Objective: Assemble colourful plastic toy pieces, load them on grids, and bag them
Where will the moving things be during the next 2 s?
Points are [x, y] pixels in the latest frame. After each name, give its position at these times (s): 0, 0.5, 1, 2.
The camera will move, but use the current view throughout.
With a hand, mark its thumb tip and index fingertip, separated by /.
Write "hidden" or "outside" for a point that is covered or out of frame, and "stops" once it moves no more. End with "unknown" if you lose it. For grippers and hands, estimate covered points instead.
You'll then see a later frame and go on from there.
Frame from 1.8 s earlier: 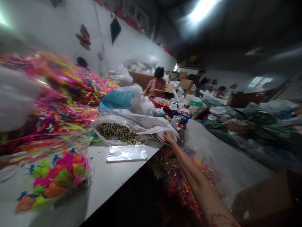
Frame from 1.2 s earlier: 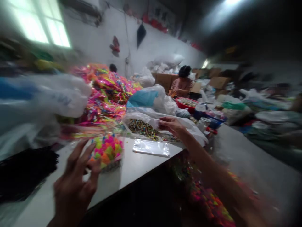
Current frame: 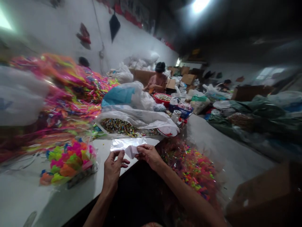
white paper label: [132, 151] [134, 161] [126, 158] [52, 130]
left hand: [125, 150]/[124, 152] [132, 156]/[131, 158] [123, 156]/[121, 158] [45, 171]/[47, 160]
right hand: [137, 148]/[137, 149] [139, 154]/[139, 157] unknown

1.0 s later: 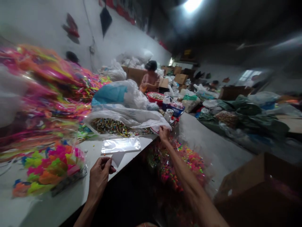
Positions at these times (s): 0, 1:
white paper label: [116, 160] [20, 134]
left hand: [113, 158]/[111, 160] [12, 184]/[16, 170]

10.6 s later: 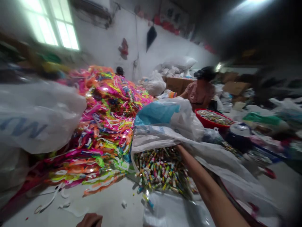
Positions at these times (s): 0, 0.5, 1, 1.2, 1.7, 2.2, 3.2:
small yellow cylindrical toy piece: [149, 201] [149, 201] [149, 201] [149, 201] [117, 221] [120, 225] [124, 202]

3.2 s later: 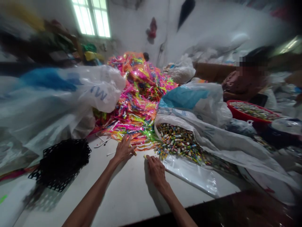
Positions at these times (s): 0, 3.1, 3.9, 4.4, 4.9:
small yellow cylindrical toy piece: [146, 158] [153, 164] [153, 164] [151, 162] [147, 171]
blue and white plastic toy strip: hidden hidden [107, 144] [123, 179] [128, 200]
right hand: [152, 163]/[147, 158] [150, 166]/[152, 168] [150, 166]/[152, 168] [149, 164]/[150, 162] [145, 171]/[147, 167]

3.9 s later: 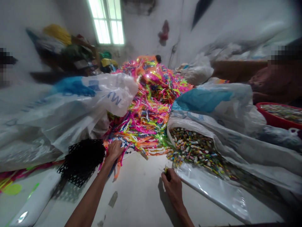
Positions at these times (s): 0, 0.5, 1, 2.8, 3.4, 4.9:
small yellow cylindrical toy piece: [166, 171] [165, 168] [161, 178] hidden hidden hidden
blue and white plastic toy strip: [120, 145] [136, 183] [142, 206] hidden hidden hidden
pink and white plastic toy strip: hidden hidden hidden hidden [150, 192] [141, 206]
small cylindrical toy piece: hidden hidden hidden [175, 166] [176, 164] [162, 191]
left hand: [123, 146]/[122, 146] [146, 170]/[146, 170] [156, 187]/[158, 192] unknown
right hand: [164, 173]/[165, 175] [163, 170]/[164, 169] [159, 178]/[161, 173] [169, 173]/[168, 169] [175, 164]/[176, 167] [161, 188]/[162, 193]

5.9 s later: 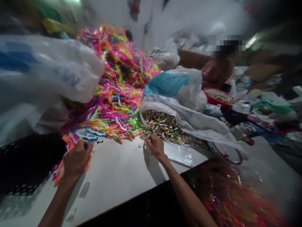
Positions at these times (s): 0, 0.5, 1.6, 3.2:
blue and white plastic toy strip: [86, 146] [114, 169] [122, 165] hidden
small cylindrical toy piece: [149, 138] [144, 140] [132, 160] hidden
left hand: [93, 145]/[89, 147] [124, 153]/[123, 152] [131, 164]/[127, 169] [101, 133]/[101, 135]
right hand: [148, 138]/[149, 140] [144, 145]/[144, 142] [135, 157]/[132, 157] [148, 139]/[149, 137]

